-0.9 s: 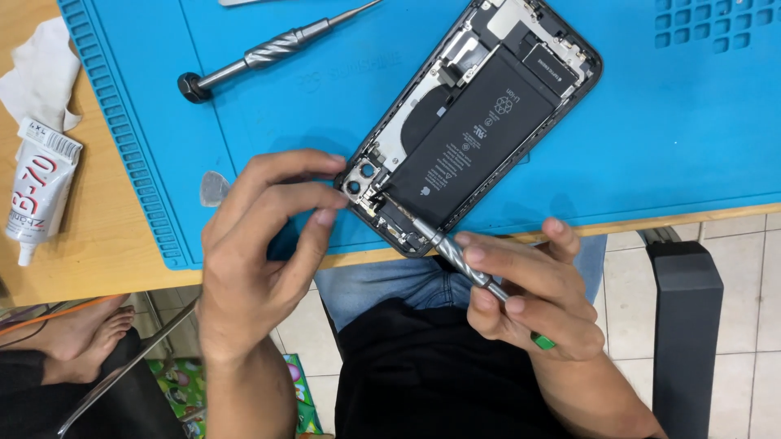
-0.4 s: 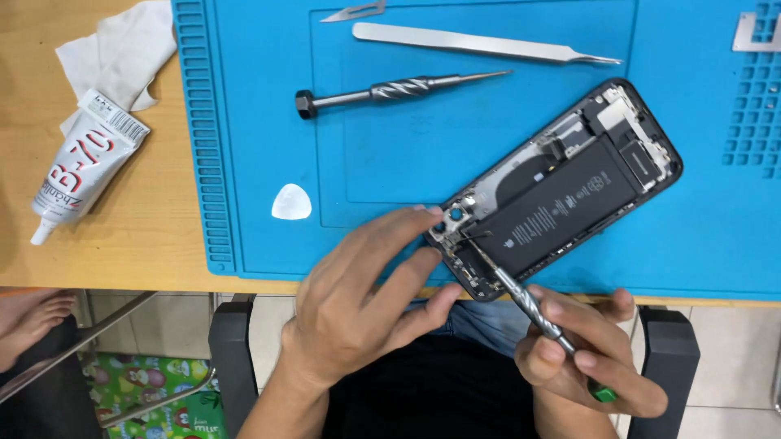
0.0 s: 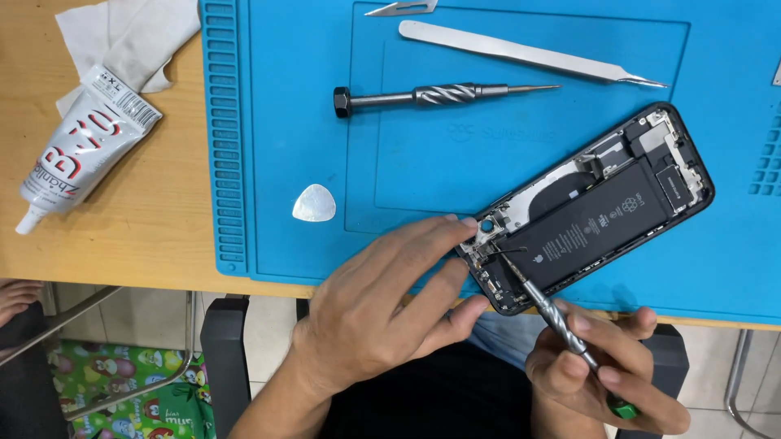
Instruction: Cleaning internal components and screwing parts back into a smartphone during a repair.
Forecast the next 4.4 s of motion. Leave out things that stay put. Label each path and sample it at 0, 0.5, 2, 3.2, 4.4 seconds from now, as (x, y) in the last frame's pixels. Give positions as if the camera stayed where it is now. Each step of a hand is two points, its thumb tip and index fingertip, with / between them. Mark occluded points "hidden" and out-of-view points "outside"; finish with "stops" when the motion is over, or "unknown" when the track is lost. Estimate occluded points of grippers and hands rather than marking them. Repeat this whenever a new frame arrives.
left hand: (489, 304)/(461, 267) (488, 303)/(461, 266) (524, 322)/(483, 250) (523, 321)/(488, 245) (521, 318)/(487, 234)
right hand: (583, 362)/(609, 377) (584, 357)/(611, 374) (556, 345)/(598, 346) (562, 339)/(577, 325) (549, 337)/(573, 324)

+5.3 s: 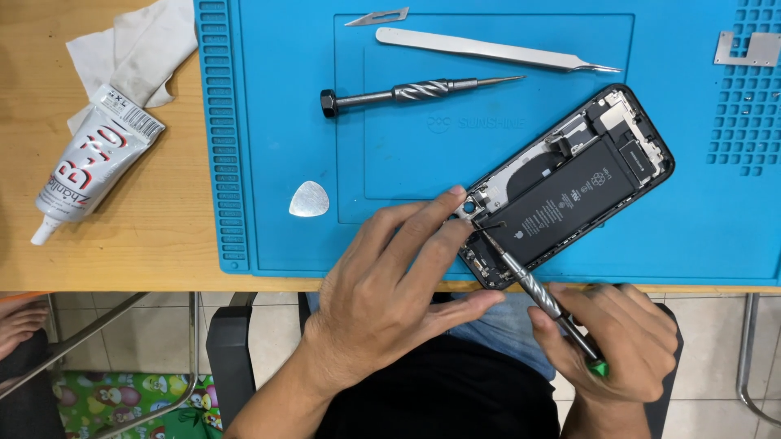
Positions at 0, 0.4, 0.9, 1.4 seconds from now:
silver screwdriver with green cap: (543, 300) (589, 330) (487, 430) (278, 194)
left hand: (508, 294)/(462, 227) (531, 315)/(489, 229) outside/(564, 430) (297, 189)/(286, 193)
right hand: (536, 305)/(557, 296) (596, 352)/(613, 330) (517, 437)/(536, 408) (578, 271)/(496, 181)

